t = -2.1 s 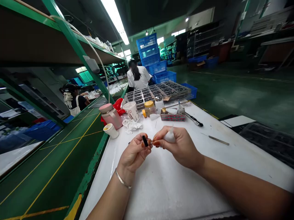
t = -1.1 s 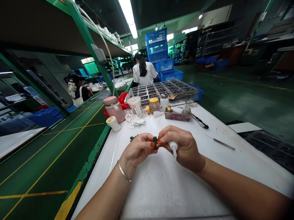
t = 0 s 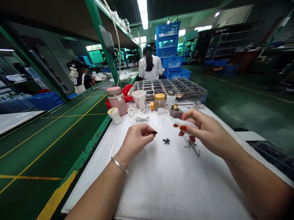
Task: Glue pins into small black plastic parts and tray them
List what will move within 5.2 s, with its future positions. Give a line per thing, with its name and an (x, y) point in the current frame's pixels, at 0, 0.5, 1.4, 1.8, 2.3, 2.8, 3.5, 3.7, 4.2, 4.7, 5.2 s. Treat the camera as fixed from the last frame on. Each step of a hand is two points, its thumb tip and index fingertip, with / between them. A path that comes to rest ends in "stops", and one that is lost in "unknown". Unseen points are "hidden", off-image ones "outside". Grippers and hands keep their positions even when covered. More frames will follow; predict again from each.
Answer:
white glue bottle with thin nozzle: (187, 123) (185, 126) (186, 124) (183, 127) (177, 132) (193, 125) (185, 127) (181, 132) (181, 135) (179, 138) (179, 139)
small black plastic part: (153, 133) (154, 135) (155, 135) (159, 133) (165, 134) (175, 127) (170, 133) (167, 139) (165, 140) stops
left hand: (155, 136)/(156, 133) (156, 138)/(157, 137) (156, 138)/(157, 137) (162, 136)/(159, 125) (169, 136)/(161, 123) (160, 129)/(158, 126) (165, 135)/(163, 137) (159, 131)/(158, 132) (163, 133)/(161, 133) (164, 132)/(164, 134) (164, 133)/(164, 136)
right hand: (179, 125)/(181, 121) (174, 129)/(177, 126) (177, 127)/(180, 125) (169, 134)/(175, 128) (165, 133)/(169, 139) (177, 126)/(180, 131) (173, 129)/(175, 135) (168, 135)/(172, 142) (167, 136)/(172, 143) (167, 139)/(172, 145) (168, 139)/(171, 144)

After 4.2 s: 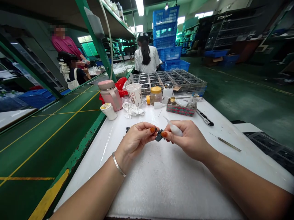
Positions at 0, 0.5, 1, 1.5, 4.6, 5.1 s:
right hand: (161, 132)/(167, 139) (161, 135)/(166, 140) (162, 135)/(165, 140) (162, 134)/(165, 139) outside unknown

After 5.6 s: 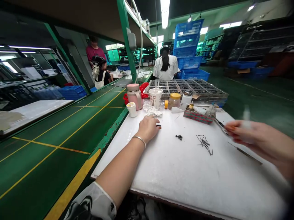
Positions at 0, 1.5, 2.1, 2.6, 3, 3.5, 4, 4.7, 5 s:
white glue bottle with thin nozzle: hidden (202, 129) (195, 131) (199, 128) (203, 125) (208, 120) (204, 122) stops
small black plastic part: (158, 126) (178, 128) (179, 131) (179, 130) (173, 126) (172, 127) stops
left hand: (158, 126)/(159, 124) (180, 130)/(179, 127) (182, 132)/(177, 130) (178, 135)/(177, 130) (177, 129)/(173, 127) (173, 130)/(173, 119) stops

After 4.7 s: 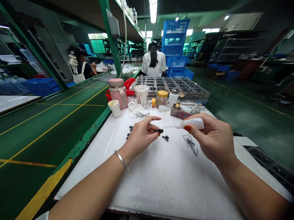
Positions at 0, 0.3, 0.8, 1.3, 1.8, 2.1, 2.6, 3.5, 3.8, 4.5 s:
white glue bottle with thin nozzle: (192, 123) (191, 124) (200, 118) (175, 130) (199, 124) (198, 124) (195, 125) (189, 133) (189, 137) (183, 143)
small black plastic part: (160, 131) (160, 131) (160, 130) (166, 131) (182, 125) (181, 124) (180, 125) (173, 136) (172, 140) (168, 147)
left hand: (160, 134)/(161, 120) (160, 134)/(161, 120) (160, 134)/(161, 119) (168, 135)/(160, 116) (164, 136)/(165, 133) (161, 137)/(163, 137) (163, 139)/(166, 140) (162, 128)/(159, 128) (163, 134)/(158, 132) (168, 139)/(159, 138)
right hand: (183, 125)/(185, 124) (183, 126)/(185, 124) (192, 118)/(192, 116) (165, 132)/(167, 137) (183, 123)/(187, 132) (184, 123)/(187, 132) (182, 123)/(188, 133) (174, 134)/(176, 141) (174, 138)/(174, 146) (173, 146)/(178, 154)

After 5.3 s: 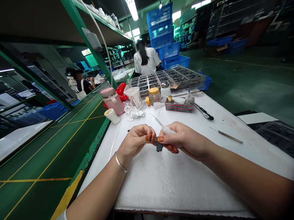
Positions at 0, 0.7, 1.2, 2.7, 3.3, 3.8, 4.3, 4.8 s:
left hand: (152, 136)/(148, 139) (154, 138)/(150, 140) (154, 137)/(151, 140) (154, 135)/(151, 137) (152, 135)/(148, 136) (155, 136)/(150, 137) (155, 135)/(151, 137) (155, 136)/(153, 136)

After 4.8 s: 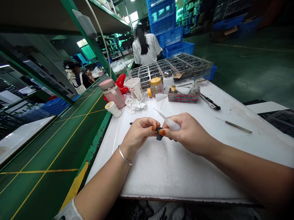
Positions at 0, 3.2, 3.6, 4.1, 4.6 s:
white glue bottle with thin nozzle: (172, 124) (229, 103) (186, 109) (189, 123) (193, 122)
small black plastic part: hidden hidden (131, 132) (131, 131) (146, 127)
left hand: (159, 128)/(157, 128) (131, 131)/(128, 130) (128, 136)/(131, 129) (128, 133)/(131, 131) (147, 131)/(145, 128)
right hand: (159, 133)/(171, 136) (202, 113)/(201, 113) (178, 120)/(180, 120) (192, 127)/(188, 128) (196, 127)/(194, 128)

